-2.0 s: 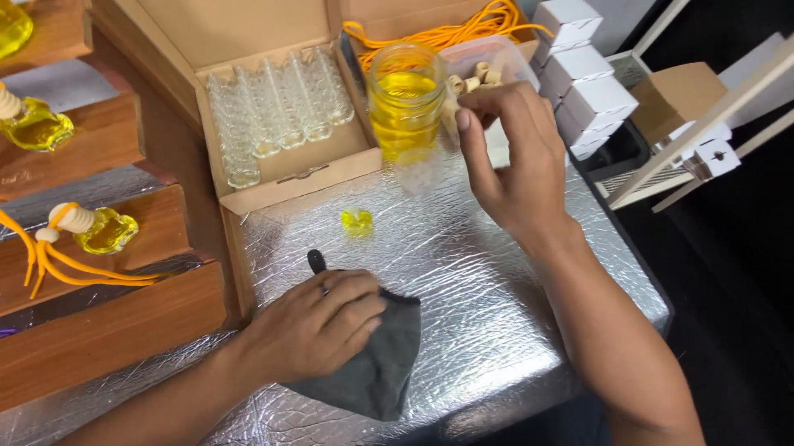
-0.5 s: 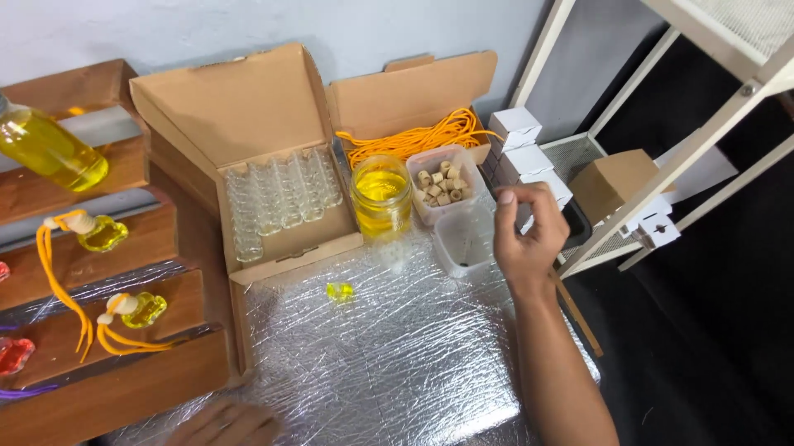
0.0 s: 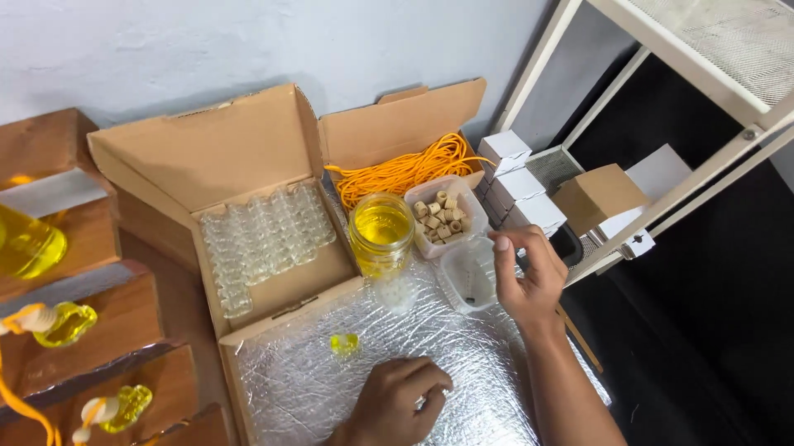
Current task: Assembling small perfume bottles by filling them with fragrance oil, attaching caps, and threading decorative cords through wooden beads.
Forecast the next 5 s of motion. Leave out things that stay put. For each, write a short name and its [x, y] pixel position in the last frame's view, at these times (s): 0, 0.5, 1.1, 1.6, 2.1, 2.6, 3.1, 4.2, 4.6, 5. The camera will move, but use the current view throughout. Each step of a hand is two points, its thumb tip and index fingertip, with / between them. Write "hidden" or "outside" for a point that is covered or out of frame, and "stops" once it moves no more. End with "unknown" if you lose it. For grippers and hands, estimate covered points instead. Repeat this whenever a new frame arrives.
ribbed wooden bottle cap: hidden hidden hidden hidden hidden [444, 229] [421, 348] [425, 366] [428, 363] [404, 371]
single orange cord: hidden hidden hidden hidden hidden hidden hidden hidden [372, 179] [416, 305]
left hand: [435, 383]/[446, 389] [414, 371]/[425, 378] [413, 371]/[423, 377] [416, 383]/[427, 389] [411, 381]/[423, 386] [410, 377]/[422, 385] [414, 366]/[420, 341] [427, 375]/[427, 361] [428, 372]/[423, 351] [407, 376]/[399, 360]
right hand: [501, 239]/[494, 241] [501, 222]/[497, 230] [503, 222]/[500, 229] [440, 231]/[440, 218] [431, 250]/[422, 235] [450, 244]/[437, 223] [420, 374]/[411, 353] [335, 181]/[328, 189] [371, 191]/[364, 187] [453, 383]/[436, 389]

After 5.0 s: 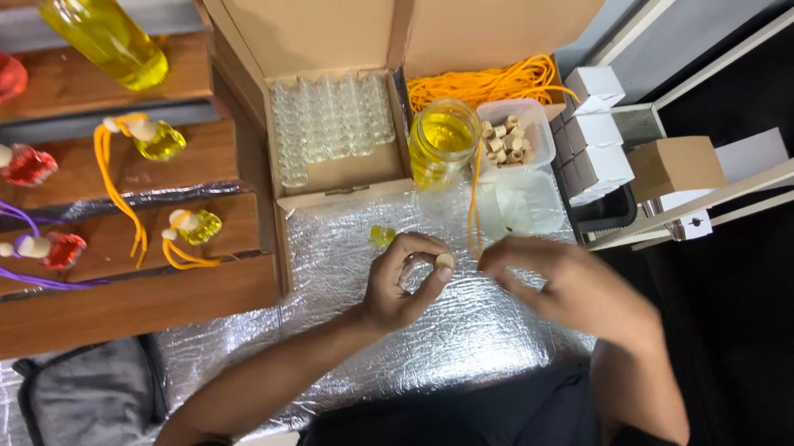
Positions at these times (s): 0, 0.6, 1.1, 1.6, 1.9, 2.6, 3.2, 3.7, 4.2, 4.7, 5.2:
ribbed wooden bottle cap: [444, 261] [418, 287] [381, 280] [371, 263] [374, 267] [371, 265] hidden hidden hidden hidden [358, 283]
single orange cord: [475, 204] [428, 337] [415, 298] [404, 290] [404, 301] [401, 320] [395, 306] [420, 306] [429, 337] [439, 326] [438, 328]
left hand: [447, 266]/[442, 252] [411, 276]/[425, 269] [376, 269]/[391, 274] [367, 258]/[375, 261] [366, 261]/[377, 266] [365, 262]/[371, 263] [365, 285]/[374, 295] [394, 317]/[413, 296] [404, 349]/[411, 352] [381, 302]/[393, 292] [364, 290]/[381, 280]
right hand: [491, 278]/[474, 280] [453, 269]/[465, 262] [413, 249]/[406, 231] [398, 264]/[395, 249] [389, 269]/[386, 256] [385, 263]/[377, 261] [417, 241]/[411, 241] [436, 239]/[429, 236] [433, 228]/[429, 227] [431, 227]/[430, 218] [424, 232]/[427, 221]

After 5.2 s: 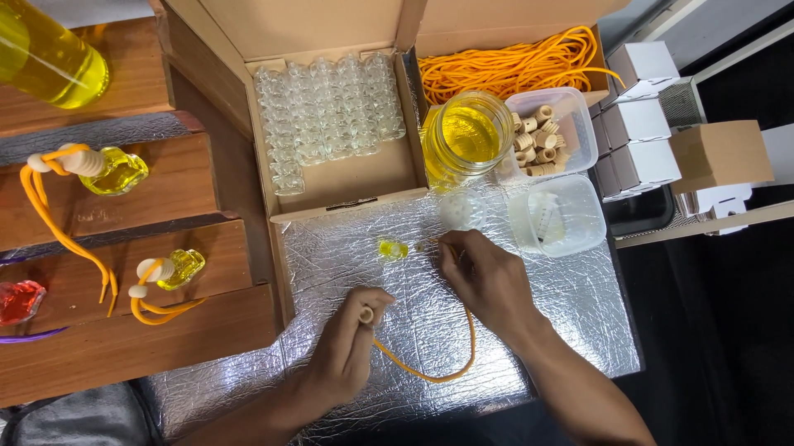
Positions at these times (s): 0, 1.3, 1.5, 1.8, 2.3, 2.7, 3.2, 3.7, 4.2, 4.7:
ribbed wooden bottle cap: [366, 315] [363, 288] [364, 301] [365, 308] [370, 318] [374, 325] [378, 334] [381, 338] [375, 332] [342, 299]
single orange cord: [459, 372] [455, 384] [456, 388] [462, 388] [482, 404] [476, 417] [471, 417] [470, 424] [467, 416] [445, 382]
small wooden bead: [423, 273] [423, 273] [423, 273] [419, 270] [415, 267] hidden hidden hidden [412, 228] [412, 228]
left hand: [373, 322]/[392, 311] [370, 298]/[379, 279] [362, 304]/[382, 305] [393, 315]/[392, 307] [401, 336]/[398, 339] [400, 339]/[396, 343] [397, 338]/[395, 341] [398, 337]/[396, 339] [393, 332]/[396, 332] [341, 305]/[374, 288]
right hand: [441, 257]/[444, 243] [430, 273]/[424, 264] [424, 281]/[420, 276] [406, 301]/[402, 297] [416, 277]/[414, 256] [395, 274]/[395, 241] [398, 254]/[400, 225] [409, 251]/[418, 255] [406, 284]/[409, 273] [401, 290]/[390, 280]

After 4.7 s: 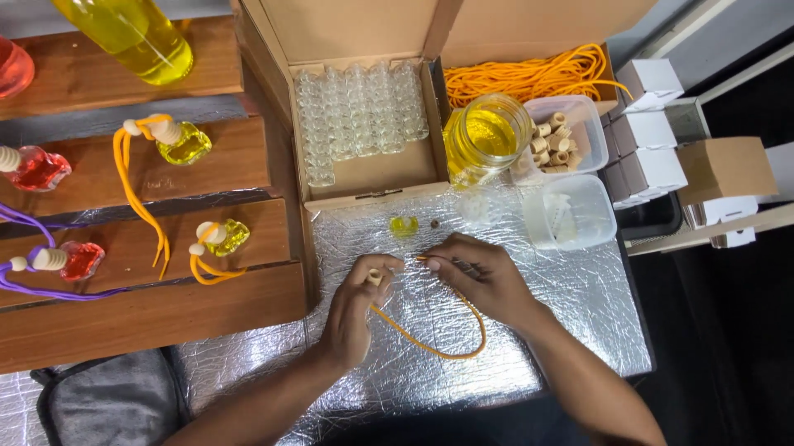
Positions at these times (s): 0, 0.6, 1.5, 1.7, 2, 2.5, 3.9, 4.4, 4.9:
ribbed wooden bottle cap: [373, 278] [400, 265] [407, 269] [398, 270] [403, 270] [407, 265] [406, 266] [409, 271] [405, 265]
single orange cord: [470, 354] [477, 344] [482, 347] [481, 347] [482, 346] [481, 344] [474, 334] [472, 335] [468, 328]
left hand: [374, 282]/[403, 270] [401, 277]/[404, 254] [407, 284]/[410, 255] [408, 285]/[405, 263] [409, 286]/[408, 258] [402, 277]/[407, 253] [404, 277]/[403, 265] [410, 282]/[402, 265] [392, 270]/[397, 264]
right hand: [430, 269]/[420, 260] [423, 282]/[418, 272] [420, 282]/[423, 274] [420, 279]/[424, 272] [419, 278]/[423, 271] [418, 279]/[411, 263] [419, 266]/[413, 258] [413, 270]/[405, 262] [419, 264]/[411, 256]

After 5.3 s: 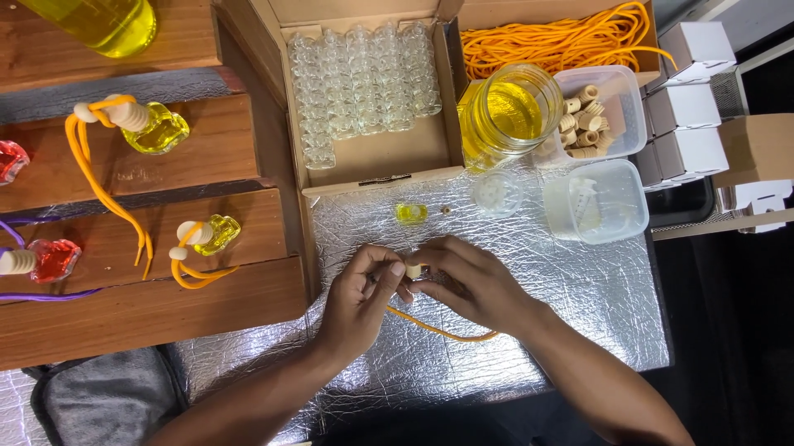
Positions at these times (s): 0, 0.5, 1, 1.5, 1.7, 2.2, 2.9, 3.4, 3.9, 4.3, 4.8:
ribbed wooden bottle cap: [413, 269] [431, 270] [420, 279] [435, 267] [442, 258] [464, 243] [494, 229] [491, 240] [419, 306] [423, 304] [445, 286]
single orange cord: [478, 338] [418, 303] [434, 310] [444, 304] [449, 305] [458, 297] [471, 263] [462, 264] [420, 331] [416, 327] [432, 314]
left hand: [395, 270]/[401, 269] [378, 267]/[389, 269] [405, 280]/[408, 277] [409, 295]/[416, 267] [411, 297]/[417, 270] [420, 313]/[429, 288] [427, 357]/[438, 343] [432, 362]/[440, 351] [401, 302]/[414, 290] [417, 306]/[411, 295] [428, 313]/[427, 313]
right hand: [417, 279]/[410, 258] [429, 283]/[429, 264] [423, 295]/[422, 272] [435, 279]/[438, 257] [444, 272]/[447, 249] [467, 256]/[473, 233] [492, 239]/[503, 220] [486, 253]/[497, 234] [424, 321]/[418, 297] [422, 328]/[419, 290] [443, 297]/[440, 280]

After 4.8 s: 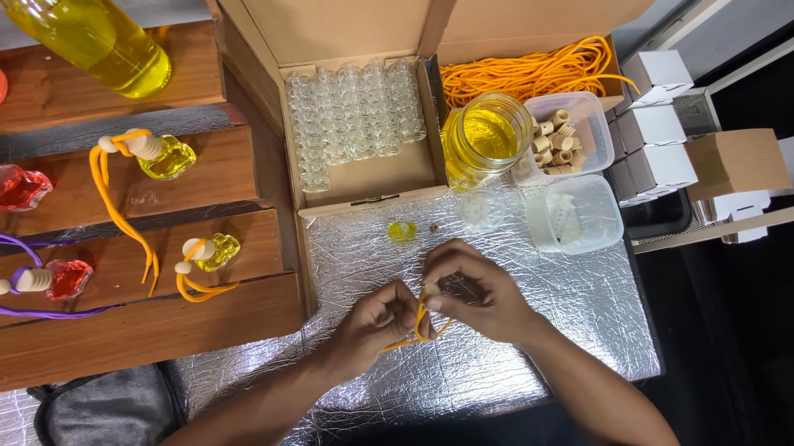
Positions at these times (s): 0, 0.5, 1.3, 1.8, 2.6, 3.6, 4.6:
ribbed wooden bottle cap: [431, 292] [475, 249] [409, 313] [424, 292] [469, 242] [476, 232] [450, 279]
single orange cord: [421, 321] [454, 310] [400, 357] [396, 351] [448, 305] [452, 309] [437, 337]
left hand: [417, 321]/[416, 321] [431, 359]/[430, 359] [404, 319]/[407, 302] [418, 321]/[436, 327] [432, 365]/[443, 363] [429, 398]/[438, 406] [392, 297]/[417, 270]
right hand: [429, 303]/[426, 287] [468, 259]/[467, 245] [414, 331]/[404, 303] [423, 300]/[418, 285] [470, 242]/[465, 242] [476, 233]/[472, 231] [449, 284]/[437, 273]

